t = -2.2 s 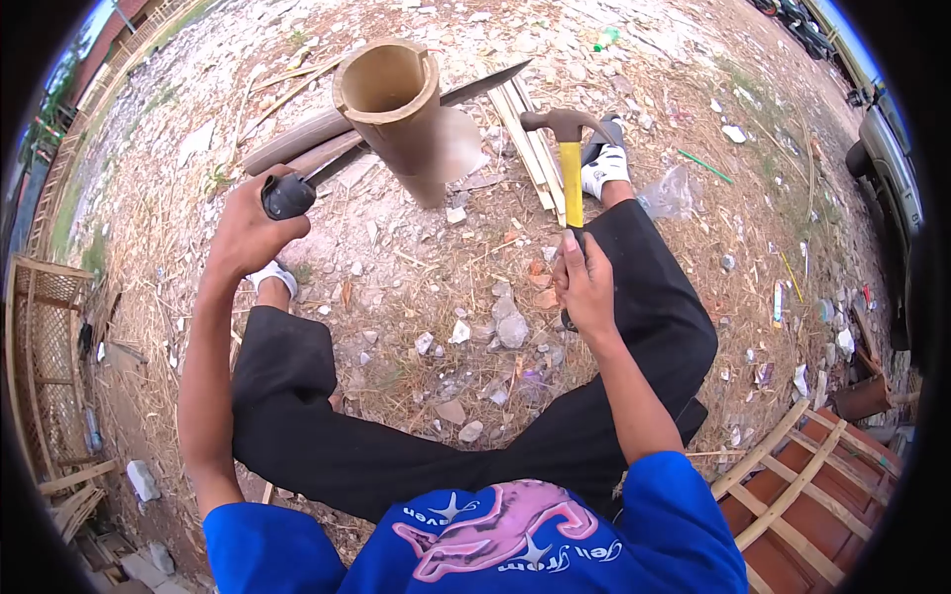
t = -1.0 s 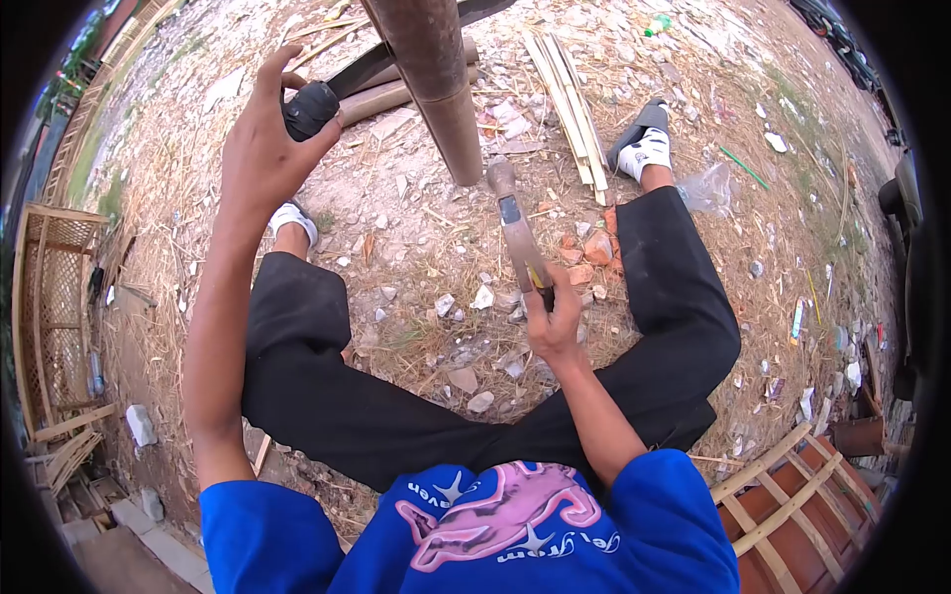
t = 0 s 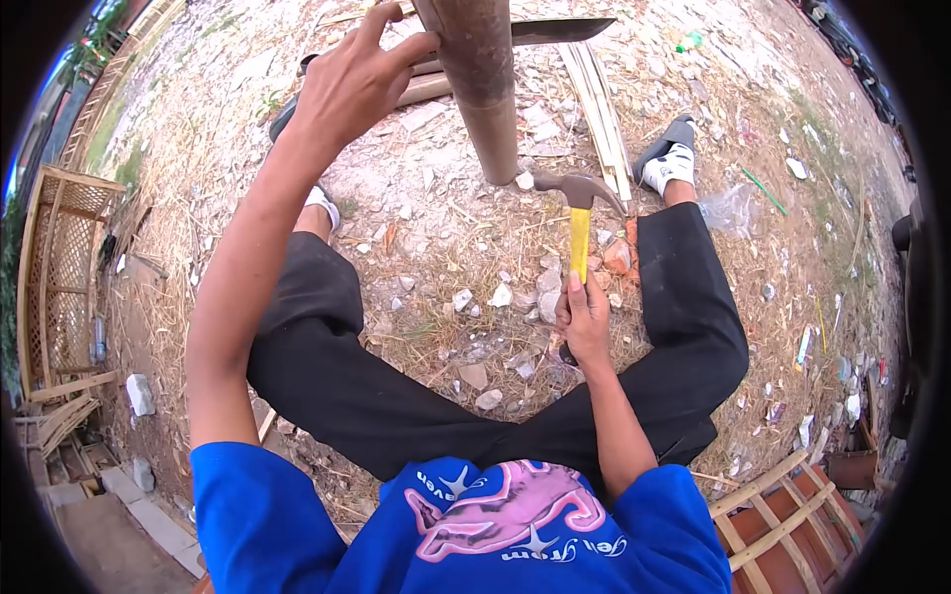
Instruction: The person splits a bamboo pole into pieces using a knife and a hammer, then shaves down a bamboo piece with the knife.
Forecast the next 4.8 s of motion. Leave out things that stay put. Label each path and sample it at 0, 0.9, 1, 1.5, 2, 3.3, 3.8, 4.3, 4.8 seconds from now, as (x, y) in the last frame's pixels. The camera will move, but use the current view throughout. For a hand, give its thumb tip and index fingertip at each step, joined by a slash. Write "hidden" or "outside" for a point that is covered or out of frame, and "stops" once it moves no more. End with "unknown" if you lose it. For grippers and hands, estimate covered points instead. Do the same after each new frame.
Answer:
claw hammer with yellow handle: (580, 247) (580, 256) (586, 263) (603, 274) (608, 278) (590, 304) (609, 314) (639, 272) (626, 275)
large knife with black handle: (428, 48) (380, 12) (385, 12) (321, 93) (439, 118) (446, 221) (446, 221) (453, 245) (455, 238)
bamboo pole piece: (483, 82) (467, 70) (471, 73) (404, 93) (491, 101) (547, 163) (547, 163) (547, 163) (545, 181)
left hand: (409, 67)/(427, 39) (384, 18)/outside (386, 5)/outside (336, 100)/(322, 89) (439, 129)/(457, 97) (613, 280)/(581, 249) (616, 306)/(613, 259) (385, 263)/(404, 235) (402, 243)/(412, 217)
right hand: (574, 277)/(563, 293) (569, 286)/(567, 298) (573, 293)/(571, 305) (584, 303)/(582, 313) (589, 307)/(586, 314) (580, 325)/(578, 323) (591, 329)/(584, 302) (615, 297)/(618, 310) (600, 307)/(605, 316)

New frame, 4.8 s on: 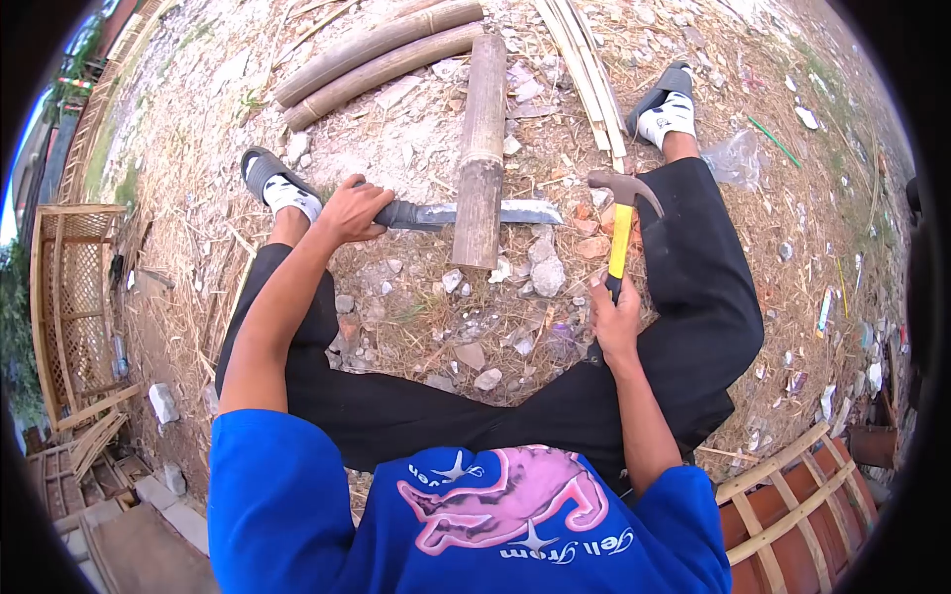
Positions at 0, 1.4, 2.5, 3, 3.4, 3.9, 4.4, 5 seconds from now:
claw hammer with yellow handle: (620, 242) (673, 66) (837, 151) (636, 24) hidden (657, 19) outside (649, 46)
large knife with black handle: (435, 215) (410, 58) (408, 59) (403, 46) (411, 51) (413, 46) (413, 47) (452, 46)
bamboo pole piece: (481, 148) outside outside outside outside (445, 3) (434, 13) outside
left hand: (380, 227)/(386, 200) (333, 125)/(325, 96) (336, 123)/(328, 90) (342, 111)/(329, 86) (351, 116)/(340, 88) (348, 117)/(336, 95) (355, 124)/(345, 98) (388, 109)/(376, 93)
right hand: (592, 279)/(599, 289) (671, 125)/(671, 124) (728, 123)/(700, 125) (644, 71)/(648, 95) unknown

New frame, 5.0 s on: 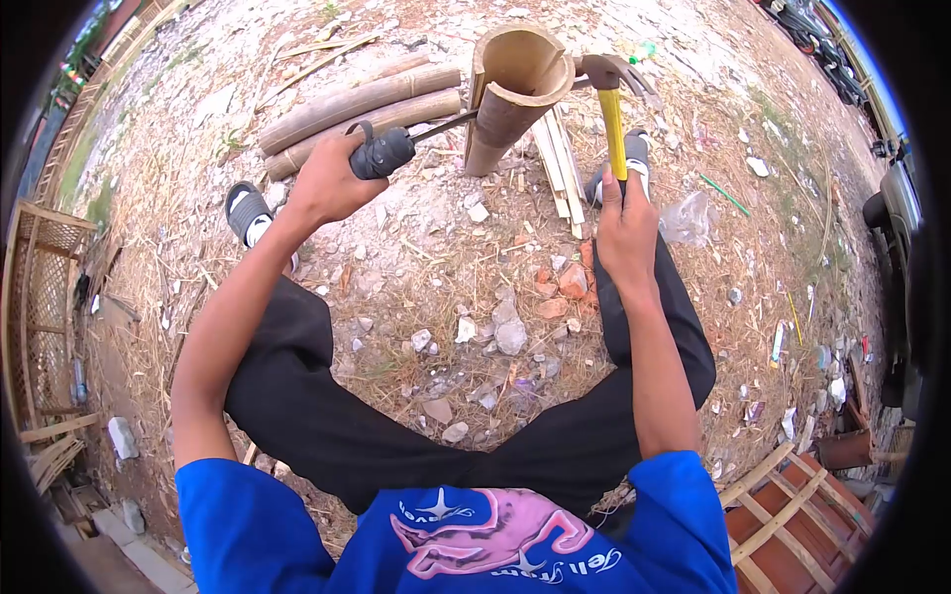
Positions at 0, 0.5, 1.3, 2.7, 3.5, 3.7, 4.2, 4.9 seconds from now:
claw hammer with yellow handle: (614, 134) (607, 146) (782, 178) (569, 143) (567, 142) (600, 111) (598, 124) (565, 157)
large knife with black handle: (443, 126) (444, 127) (429, 130) (425, 138) (431, 141) (427, 140) (438, 146) (439, 146)
bamboo pole piece: (510, 101) (506, 110) (487, 108) stops
right hand: (607, 174)/(612, 190) (608, 185)/(616, 197) (720, 178)/(673, 186) (572, 175)/(582, 190) (561, 178)/(573, 190) (591, 135)/(597, 158) (586, 160)/(588, 173) (563, 179)/(572, 189)

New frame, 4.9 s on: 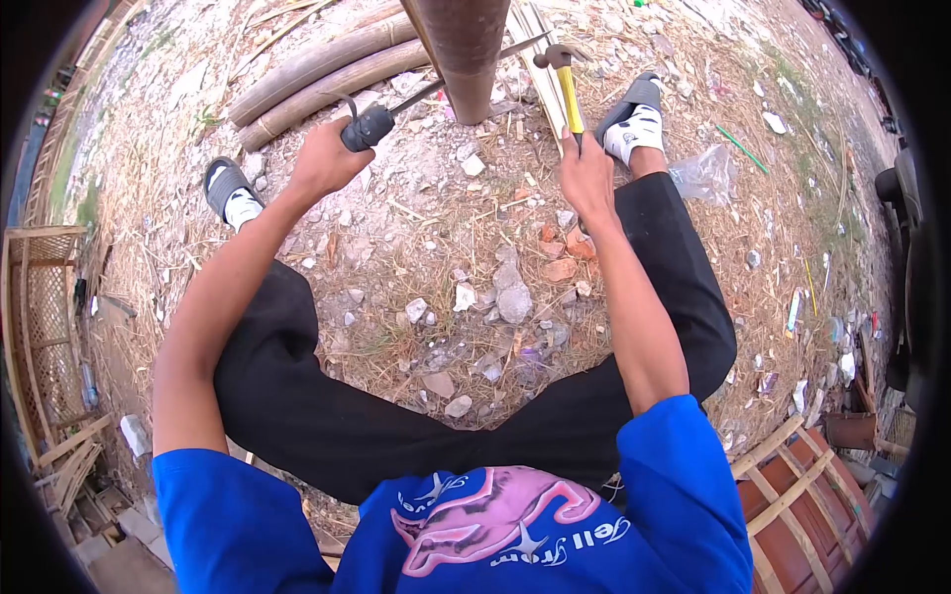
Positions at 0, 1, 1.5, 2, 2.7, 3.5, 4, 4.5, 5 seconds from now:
claw hammer with yellow handle: (571, 101) (545, 124) (642, 170) (604, 185) (569, 200) (591, 206) (605, 207) (596, 215) (597, 215)
large knife with black handle: (421, 95) (430, 111) (423, 147) (262, 132) (367, 161) (364, 253) stops
bamboo pole piece: (465, 48) (474, 250) (474, 250) (474, 250) (474, 250) (461, 245) (427, 136) (400, 101) (375, 100)
split bamboo half: hidden (535, 68) (539, 229) stops
left hand: (366, 148)/(353, 133) (388, 181)/(372, 163) (375, 167)/(360, 142) (275, 160)/(255, 135) (370, 224)/(345, 206) (454, 234)/(438, 219) (427, 129)/(412, 125) (407, 102)/(388, 92) (445, 121)/(405, 91)
right hand: (569, 126)/(580, 138) (541, 135)/(553, 145) (621, 191)/(613, 211) (583, 220)/(590, 220) (571, 234)/(584, 229) (579, 236)/(589, 236) (594, 241)/(606, 239) stops

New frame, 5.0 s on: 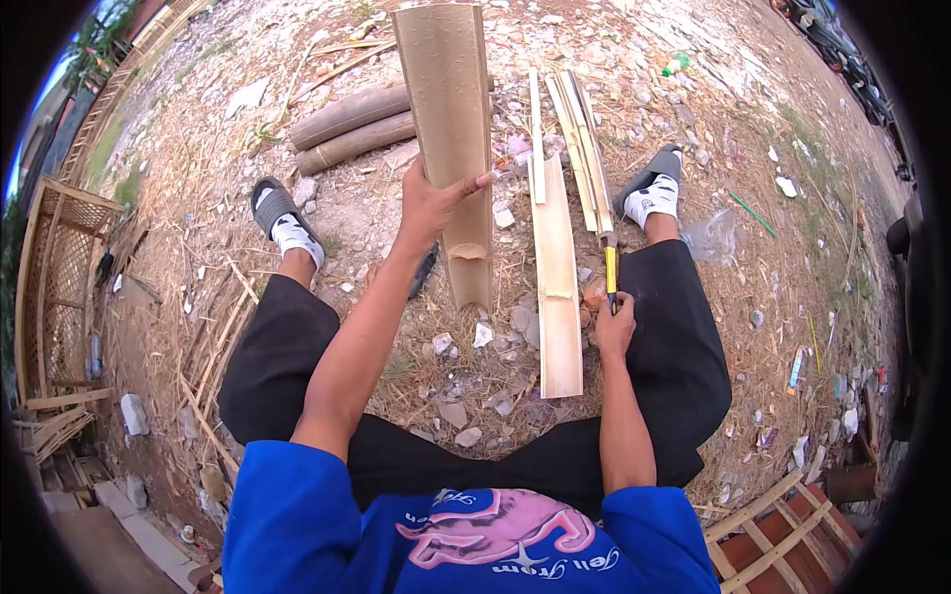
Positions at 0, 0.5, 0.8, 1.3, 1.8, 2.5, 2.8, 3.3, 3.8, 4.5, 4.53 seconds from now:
large knife with black handle: (423, 269) (423, 269) (423, 226) (424, 209) (500, 66) (275, 35) (263, 50) (253, 64) (460, 2) (291, 44) (324, 40)
bamboo pole piece: (455, 156) (381, 116) (326, 110) (306, 98) (423, 92) (422, 103) (423, 107) (418, 107) (411, 108) (422, 100) (419, 100)
left hand: (494, 178)/(463, 148) (417, 83)/(366, 60) (345, 65)/(287, 60) (356, 89)/(305, 81) (450, 119)/(414, 96) (424, 138)/(423, 122) (428, 140)/(424, 125) (423, 141)/(417, 127) stops
right hand: (605, 299)/(617, 296) (595, 285)/(610, 271) (417, 278)/(439, 275) (435, 256)/(445, 253) (551, 252)/(592, 216) (437, 205)/(480, 154) (431, 206)/(472, 157) (416, 204)/(456, 149) (421, 154)/(494, 79) (434, 183)/(470, 123) (439, 176)/(478, 114)

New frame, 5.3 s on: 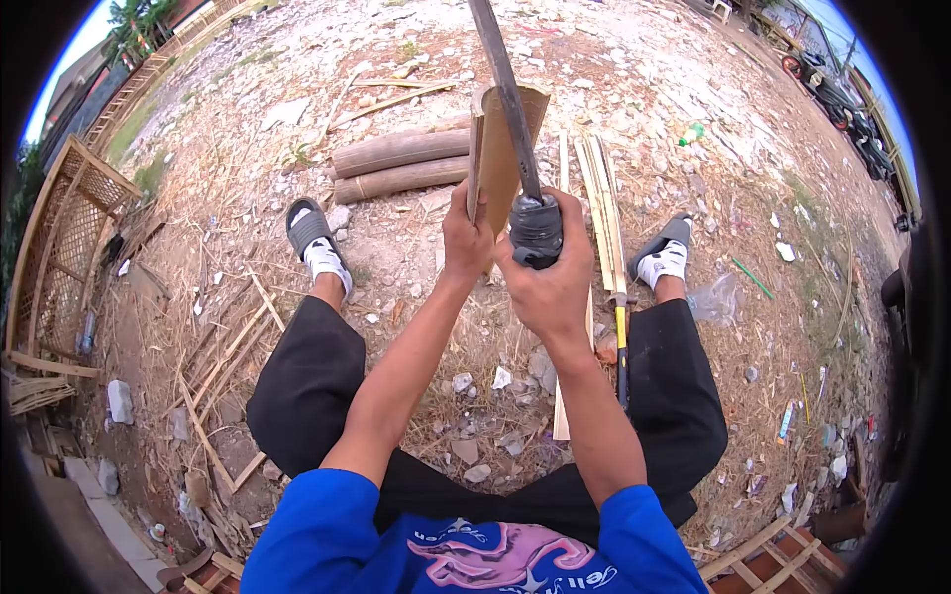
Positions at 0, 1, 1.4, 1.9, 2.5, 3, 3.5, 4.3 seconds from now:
large knife with black handle: (520, 134) (497, 137) (524, 137) (555, 139) (553, 135) (547, 134) (570, 102) (574, 150)
bamboo pole piece: (499, 163) (475, 163) (502, 168) (517, 176) (518, 173) (512, 171) (526, 141) (533, 186)
left hand: (483, 196)/(478, 180) (479, 206)/(479, 189) (488, 200)/(484, 187) (497, 205)/(492, 192) (505, 210)/(503, 194) (508, 212)/(504, 192) (509, 184)/(501, 162) (525, 227)/(514, 208)
right hand: (502, 235)/(534, 194) (474, 234)/(506, 195) (508, 229)/(540, 189) (526, 226)/(560, 186) (520, 224)/(551, 183) (517, 219)/(548, 181) (539, 197)/(570, 156) (544, 248)/(567, 230)

